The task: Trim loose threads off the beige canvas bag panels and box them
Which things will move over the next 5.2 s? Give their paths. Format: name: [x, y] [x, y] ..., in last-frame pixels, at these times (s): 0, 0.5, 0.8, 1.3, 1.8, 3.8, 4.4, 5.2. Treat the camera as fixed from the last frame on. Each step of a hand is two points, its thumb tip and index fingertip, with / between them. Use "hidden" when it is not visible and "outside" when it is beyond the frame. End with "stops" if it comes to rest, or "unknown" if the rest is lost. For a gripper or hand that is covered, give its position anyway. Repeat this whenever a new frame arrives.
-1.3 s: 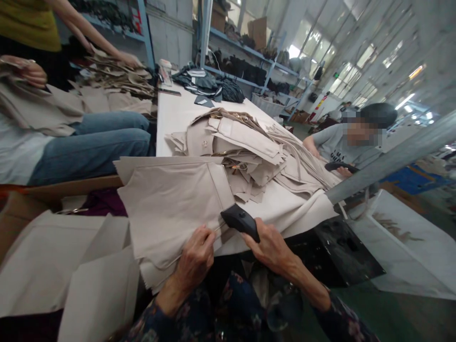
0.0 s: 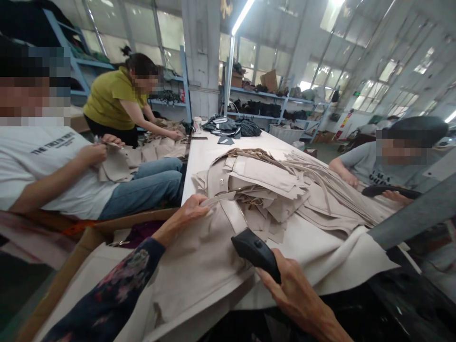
black handheld thread trimmer: [256, 253] [256, 234] [259, 270] [272, 264] [315, 279] [272, 246] [256, 263] [306, 271]
large beige canvas bag panel: [199, 266] [228, 314] outside outside [166, 221] [195, 269] [192, 269] [168, 233]
left hand: [211, 210]/[212, 211] [226, 258]/[232, 246] [233, 280]/[240, 263] [241, 298]/[246, 281] [190, 162]/[196, 159] [255, 302]/[263, 284] [248, 301]/[253, 298] [220, 230]/[222, 228]
right hand: [261, 267]/[264, 265] [261, 252]/[266, 253] [267, 292]/[272, 284] [281, 294]/[284, 288] [323, 305]/[328, 309] [275, 261]/[280, 260] [261, 282]/[269, 275] [311, 291]/[314, 290]

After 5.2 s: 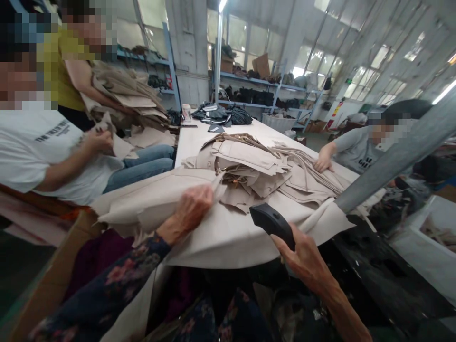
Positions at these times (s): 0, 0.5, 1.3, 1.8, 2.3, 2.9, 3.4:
black handheld thread trimmer: [272, 223] [249, 224] [247, 203] [226, 195] [228, 194] [217, 198] [207, 181]
large beige canvas bag panel: [157, 199] [179, 222] [179, 230] [181, 232] [185, 226] [196, 242] [198, 243]
left hand: [204, 198]/[207, 198] [217, 231]/[222, 227] [210, 217]/[205, 210] [209, 215]/[207, 211] [208, 220]/[207, 214] [187, 191]/[193, 193] [181, 203]/[190, 192]
right hand: [273, 235]/[278, 237] [252, 236]/[258, 236] [251, 211]/[251, 210] [229, 204]/[232, 204] [232, 201]/[234, 201] [220, 207]/[225, 207] [209, 189]/[215, 189]

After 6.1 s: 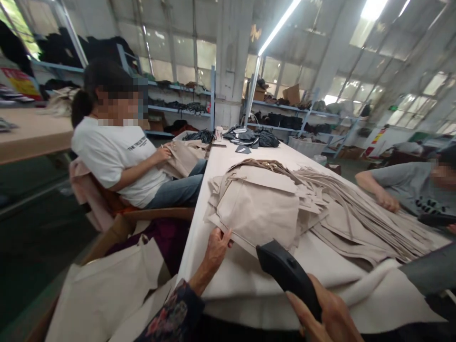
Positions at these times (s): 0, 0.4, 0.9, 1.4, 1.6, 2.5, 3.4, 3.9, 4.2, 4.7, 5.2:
black handheld thread trimmer: hidden [227, 253] [227, 237] [216, 245] [238, 244] [244, 238] [256, 237] [276, 266] [356, 297] [356, 273] [270, 264]
beige canvas bag panel with flap and zipper: [258, 211] [250, 216] [250, 210] [254, 206] [253, 215] [260, 234] [268, 249] [264, 243] [263, 252] [267, 258] [270, 253]
left hand: [234, 229]/[231, 239] [224, 258]/[225, 256] [224, 258]/[228, 254] [224, 267]/[229, 258] [213, 255]/[220, 247] [225, 220]/[225, 228] [227, 238]/[226, 244] [226, 245]/[227, 244] [228, 252]/[229, 250] [221, 252]/[219, 242] [227, 235]/[225, 235]

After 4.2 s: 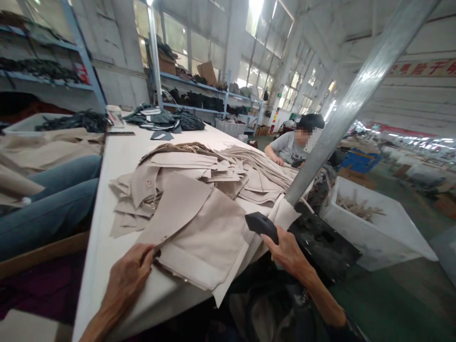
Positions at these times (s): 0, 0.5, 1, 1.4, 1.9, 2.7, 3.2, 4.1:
black handheld thread trimmer: [262, 226] [262, 211] [199, 238] [176, 253] [185, 249] [217, 222] [237, 216] [202, 278]
beige canvas bag panel with flap and zipper: [198, 231] [202, 234] [204, 229] [197, 229] [196, 233] [193, 255] outside [147, 242]
left hand: [156, 251]/[159, 249] [144, 256]/[141, 248] [152, 235]/[150, 236] [144, 233]/[141, 239] [141, 237]/[135, 245] [157, 253]/[157, 253] unknown
right hand: [265, 236]/[268, 240] [260, 219]/[265, 224] [204, 250]/[210, 247] [183, 265]/[192, 257] [193, 261]/[199, 254] [222, 229]/[226, 228] [238, 224]/[245, 229] [211, 296]/[216, 285]

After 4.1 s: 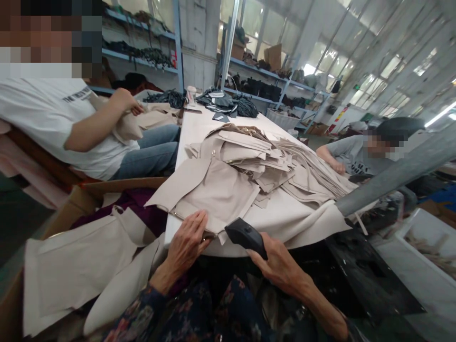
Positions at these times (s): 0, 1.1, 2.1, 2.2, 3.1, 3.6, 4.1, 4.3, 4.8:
black handheld thread trimmer: [247, 237] [229, 229] [186, 207] [187, 197] [207, 196] [209, 187] [223, 215] [212, 219] [194, 196]
beige canvas bag panel with flap and zipper: [210, 195] [214, 196] [208, 189] [211, 189] [206, 198] [210, 203] [216, 203] [216, 199] [220, 197]
left hand: [207, 236]/[211, 216] [175, 200]/[177, 208] [171, 204]/[174, 200] [173, 205]/[177, 200] [171, 206]/[172, 200] [174, 210]/[176, 205] [167, 218]/[169, 221] [167, 211]/[170, 207] [170, 209]/[175, 206]
right hand: [252, 252]/[256, 247] [234, 243]/[237, 241] [189, 214]/[197, 213] [190, 205]/[199, 205] [210, 207]/[214, 209] [210, 196]/[217, 199] [225, 227]/[228, 226] [217, 230]/[219, 228] [202, 207]/[208, 207]

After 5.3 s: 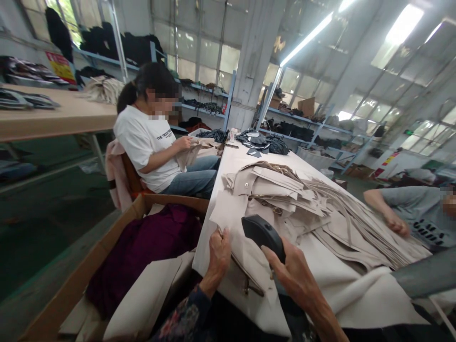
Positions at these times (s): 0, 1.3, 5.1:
black handheld thread trimmer: [264, 235] [335, 307] hidden
beige canvas bag panel with flap and zipper: [246, 242] [281, 283] hidden
left hand: [229, 228]/[231, 234] [260, 246]/[268, 229] [240, 184]/[240, 189]
right hand: [270, 247]/[272, 253] outside/[335, 316] unknown

